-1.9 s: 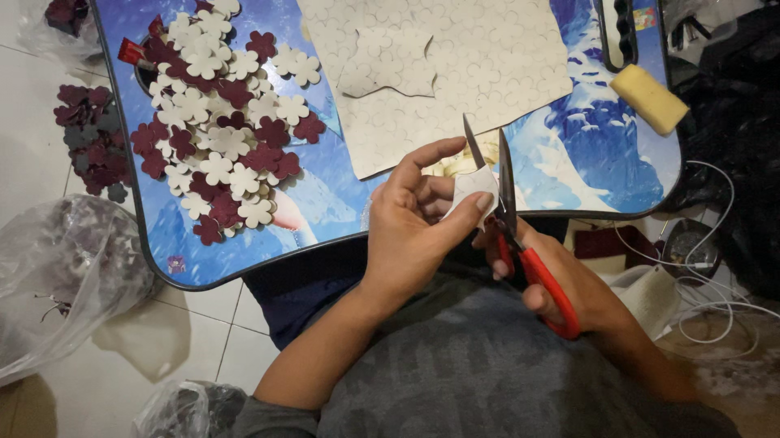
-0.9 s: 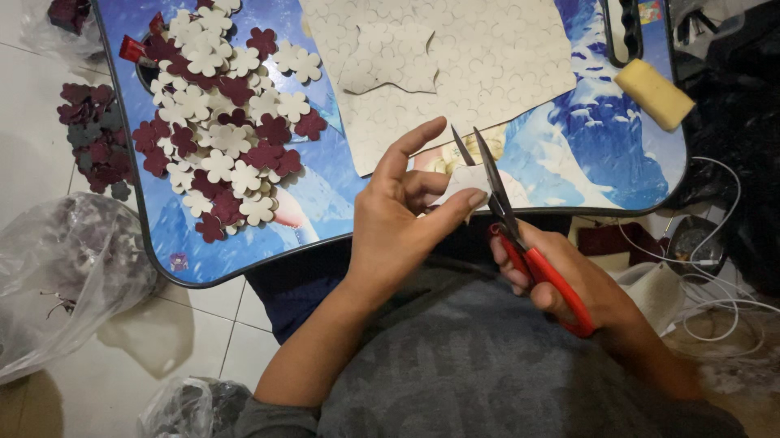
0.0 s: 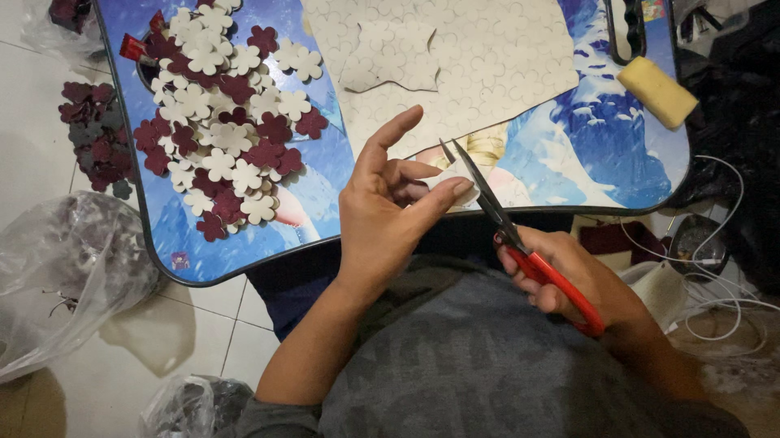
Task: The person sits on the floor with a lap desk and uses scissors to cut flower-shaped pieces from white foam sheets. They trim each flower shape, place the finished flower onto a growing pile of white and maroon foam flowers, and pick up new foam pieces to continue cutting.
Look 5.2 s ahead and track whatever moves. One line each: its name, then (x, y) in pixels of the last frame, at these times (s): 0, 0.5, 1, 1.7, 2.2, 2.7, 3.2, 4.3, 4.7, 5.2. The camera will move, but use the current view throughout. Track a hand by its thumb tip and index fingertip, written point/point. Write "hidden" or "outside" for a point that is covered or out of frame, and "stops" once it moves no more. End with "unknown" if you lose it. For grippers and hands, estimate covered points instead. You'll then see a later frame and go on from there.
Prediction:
small white foam flower piece: (455, 180) (451, 181) (490, 191) (507, 196) (505, 195) (501, 201) (496, 201) (466, 197) (460, 186) (468, 194)
left hand: (458, 185)/(415, 114) (454, 183)/(421, 125) (487, 200)/(475, 165) (495, 207)/(490, 200) (494, 207)/(486, 196) (496, 207)/(491, 179) (494, 206)/(489, 177) (460, 193)/(448, 157) (470, 190)/(450, 139) (481, 204)/(455, 135)
right hand: (555, 293)/(511, 271) (551, 298)/(510, 273) (556, 285)/(485, 254) (558, 288)/(499, 257) (549, 290)/(503, 256) (547, 290)/(483, 227) (554, 288)/(485, 239) (561, 286)/(512, 271) (541, 285)/(494, 260) (546, 284)/(483, 247)

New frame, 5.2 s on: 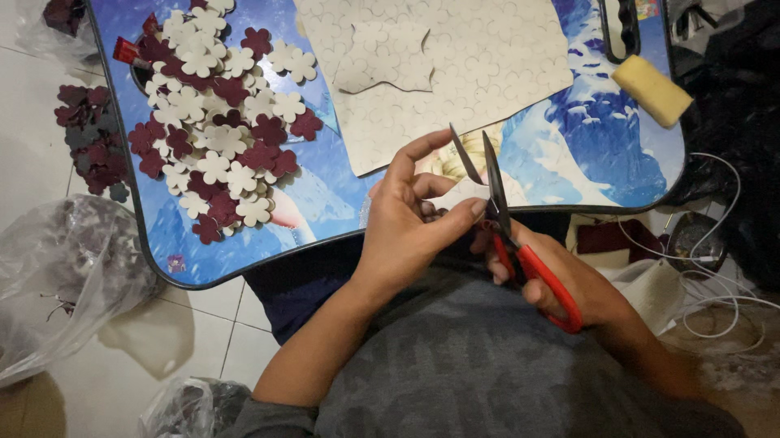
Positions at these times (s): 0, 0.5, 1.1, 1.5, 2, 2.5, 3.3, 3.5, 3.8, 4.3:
small white foam flower piece: (463, 196) (460, 194) (455, 189) (451, 179) (463, 187) (460, 187) (449, 184) (449, 183) (449, 183) (479, 192)
left hand: (476, 206)/(450, 137) (474, 209)/(440, 126) (466, 206)/(430, 123) (451, 188)/(411, 119) (464, 196)/(427, 123) (462, 200)/(423, 121) (451, 190)/(404, 110) (448, 187)/(398, 111) (448, 186)/(402, 112) (480, 208)/(464, 170)
right hand: (540, 285)/(479, 248) (549, 284)/(492, 261) (548, 288)/(502, 268) (542, 292)/(501, 268) (537, 287)/(480, 255) (542, 289)/(493, 266) (543, 291)/(504, 275) (544, 292)/(506, 277) (543, 292)/(506, 277) (550, 281)/(482, 255)

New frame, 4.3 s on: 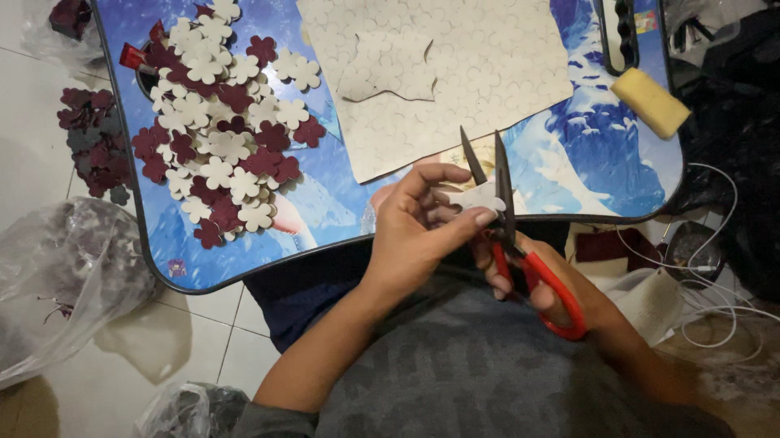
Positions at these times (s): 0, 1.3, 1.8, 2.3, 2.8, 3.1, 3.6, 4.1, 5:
small white foam flower piece: (480, 201) (487, 202) (490, 213) (486, 213) (476, 208) (465, 204) (466, 202) (468, 202) (461, 186)
left hand: (481, 216)/(465, 179) (484, 208)/(478, 183) (490, 217)/(486, 193) (480, 211)/(480, 192) (468, 206)/(459, 167) (455, 193)/(441, 155) (477, 211)/(454, 154) (481, 215)/(453, 150) (460, 193)/(422, 132)
right hand: (551, 291)/(482, 263) (545, 290)/(489, 258) (550, 296)/(482, 241) (555, 290)/(487, 257) (555, 290)/(505, 272) (550, 294)/(510, 276) (536, 294)/(490, 262) (549, 294)/(490, 263) (541, 292)/(504, 271)

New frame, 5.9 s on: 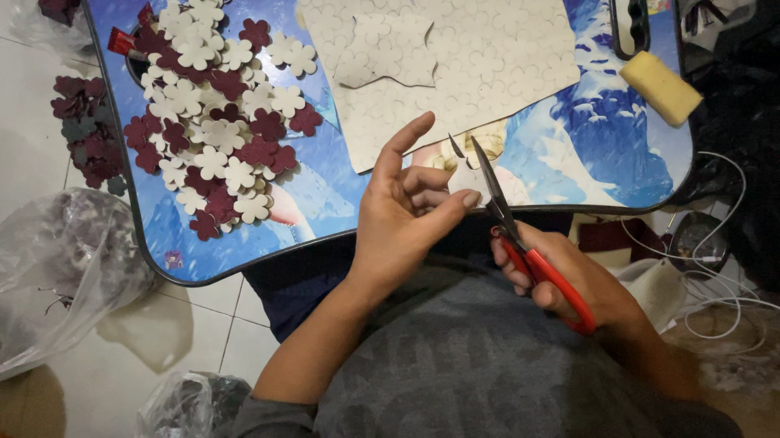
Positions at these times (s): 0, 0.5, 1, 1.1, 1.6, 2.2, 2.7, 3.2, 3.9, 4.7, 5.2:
small white foam flower piece: (468, 184) (461, 181) (456, 184) (456, 184) (468, 186) (485, 188) (486, 191) (488, 193) (491, 202) (477, 196) (466, 192)
left hand: (468, 201)/(428, 120) (459, 191)/(412, 111) (452, 184)/(405, 108) (452, 185)/(406, 109) (461, 192)/(426, 126) (487, 206)/(474, 182) (488, 208)/(475, 187) (493, 211)/(480, 188) (492, 206)/(479, 185) (475, 202)/(463, 168) (458, 195)/(445, 155)
right hand: (549, 289)/(502, 265) (548, 293)/(511, 271) (550, 300)/(520, 277) (549, 300)/(523, 278) (546, 290)/(492, 262) (545, 282)/(480, 249) (542, 293)/(479, 238) (535, 286)/(482, 242) (545, 287)/(478, 234) (547, 279)/(492, 257) (551, 283)/(504, 265)

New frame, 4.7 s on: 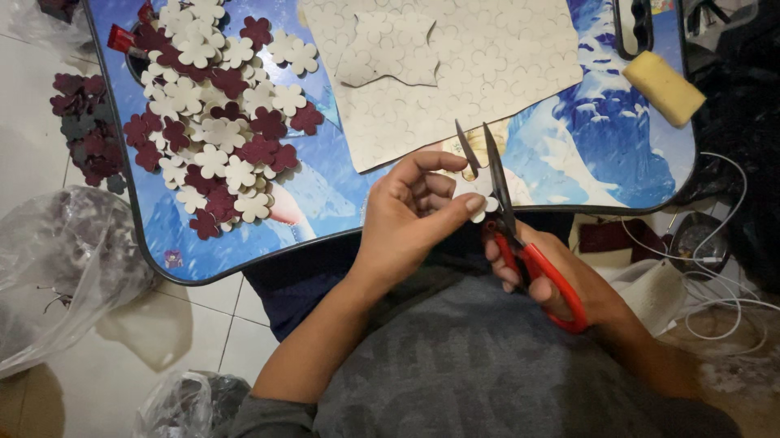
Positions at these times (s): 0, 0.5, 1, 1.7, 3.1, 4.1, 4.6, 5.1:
small white foam flower piece: (477, 196) (465, 192) (454, 191) (462, 185) (460, 189) (469, 190) (469, 189) (484, 189)
left hand: (475, 202)/(463, 167) (458, 195)/(445, 154) (449, 189)/(433, 146) (461, 192)/(442, 144) (452, 185)/(421, 135) (464, 199)/(427, 128) (461, 190)/(428, 123) (480, 193)/(456, 139)
right hand: (545, 280)/(491, 257) (550, 284)/(504, 265) (548, 290)/(511, 272) (543, 288)/(484, 253) (539, 293)/(500, 269) (543, 290)/(497, 264) (541, 290)/(502, 266) (548, 284)/(487, 248)

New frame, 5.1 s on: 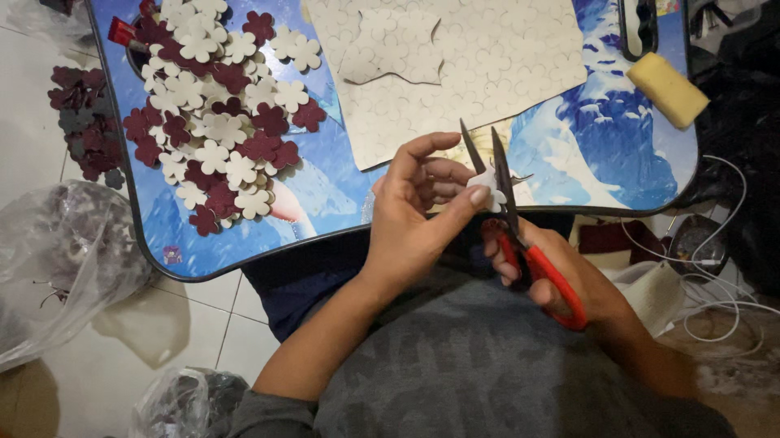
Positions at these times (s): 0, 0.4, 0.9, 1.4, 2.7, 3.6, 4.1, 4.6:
small white foam flower piece: (486, 190) (490, 197) (489, 199) (491, 205) (461, 197) (476, 198) (469, 191) (464, 180)
left hand: (482, 195)/(459, 139) (481, 198)/(460, 148) (481, 202)/(461, 143) (486, 208)/(454, 125) (451, 189)/(416, 116) (479, 206)/(455, 141) (466, 199)/(435, 127) (460, 187)/(422, 125)
right hand: (549, 286)/(488, 249) (546, 289)/(492, 250) (545, 290)/(488, 242) (552, 290)/(482, 238) (546, 292)/(511, 272) (546, 287)/(486, 246) (549, 288)/(501, 263) (540, 289)/(501, 262)

